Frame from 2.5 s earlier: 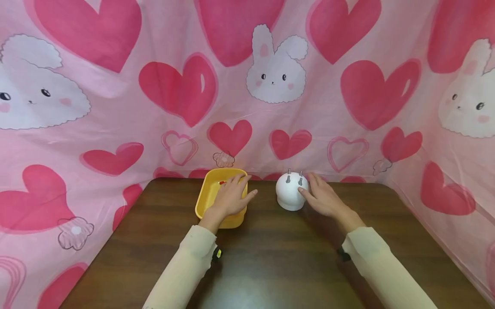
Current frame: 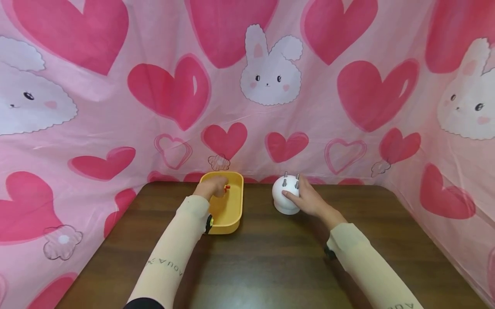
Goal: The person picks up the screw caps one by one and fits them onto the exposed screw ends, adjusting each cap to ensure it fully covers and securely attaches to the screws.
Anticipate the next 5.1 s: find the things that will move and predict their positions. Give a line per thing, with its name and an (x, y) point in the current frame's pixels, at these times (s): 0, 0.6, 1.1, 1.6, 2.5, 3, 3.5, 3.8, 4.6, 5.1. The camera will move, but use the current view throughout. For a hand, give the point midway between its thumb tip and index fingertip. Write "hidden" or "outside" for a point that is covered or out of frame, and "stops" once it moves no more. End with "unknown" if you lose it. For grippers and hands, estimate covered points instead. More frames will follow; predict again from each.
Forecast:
left hand: (223, 193) (226, 196) (231, 194) (227, 192) (223, 196) (223, 196) (226, 199) (225, 200) (233, 198) (235, 200)

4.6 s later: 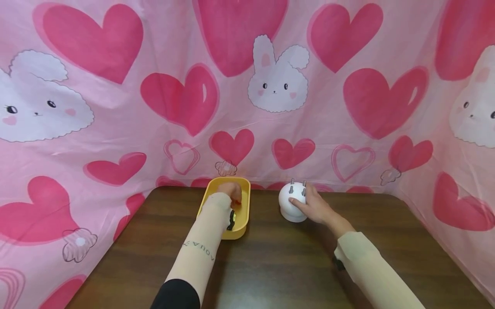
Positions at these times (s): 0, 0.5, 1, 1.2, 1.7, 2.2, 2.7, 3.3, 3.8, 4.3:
small red screw cap: hidden hidden hidden hidden hidden hidden (266, 179) (283, 174) (292, 174) (297, 173)
left hand: (239, 203) (241, 205) (241, 203) (241, 199) (241, 190) (253, 181) (266, 178) (284, 171) (293, 172) (299, 172)

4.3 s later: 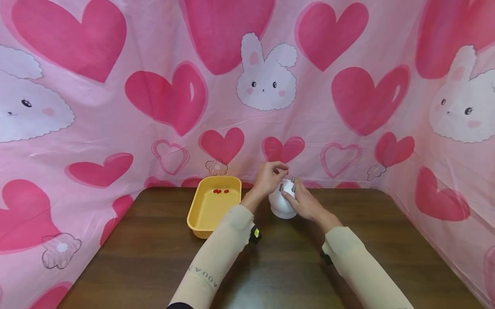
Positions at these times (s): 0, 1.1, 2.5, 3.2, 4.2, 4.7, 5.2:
small red screw cap: (287, 171) hidden hidden hidden (293, 179) stops
left hand: (289, 170) (296, 173) (296, 175) (296, 178) (285, 176) (276, 177) (259, 175)

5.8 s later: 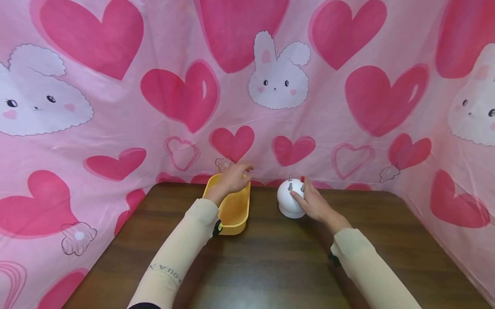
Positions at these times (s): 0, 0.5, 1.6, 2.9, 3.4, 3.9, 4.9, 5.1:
left hand: (253, 173) (246, 172) (237, 182) (229, 193) (231, 196) (232, 198) (240, 192) (241, 191)

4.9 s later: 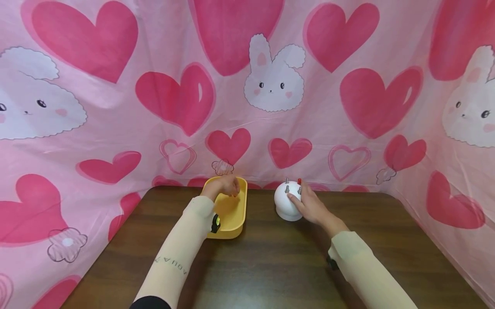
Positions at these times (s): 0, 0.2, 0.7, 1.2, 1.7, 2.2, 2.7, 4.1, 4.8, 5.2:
small red screw cap: hidden hidden hidden hidden (247, 187) (252, 186) (258, 184) (284, 182) (290, 183) (295, 183)
left hand: (236, 195) (238, 194) (241, 192) (243, 190) (248, 188) (252, 185) (260, 184) (283, 181) (291, 182) (295, 182)

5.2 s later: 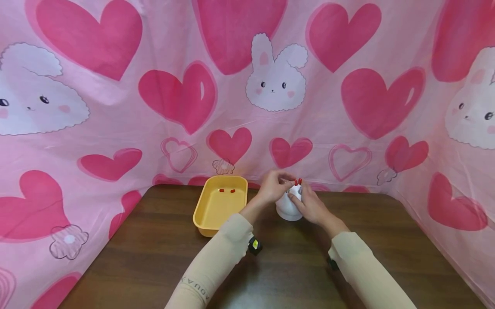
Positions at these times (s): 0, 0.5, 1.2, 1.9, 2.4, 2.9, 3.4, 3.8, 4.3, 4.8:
left hand: (296, 181) (299, 182) (302, 183) (303, 184) (303, 185) (300, 189) (301, 189) (300, 186) (292, 182) (284, 183)

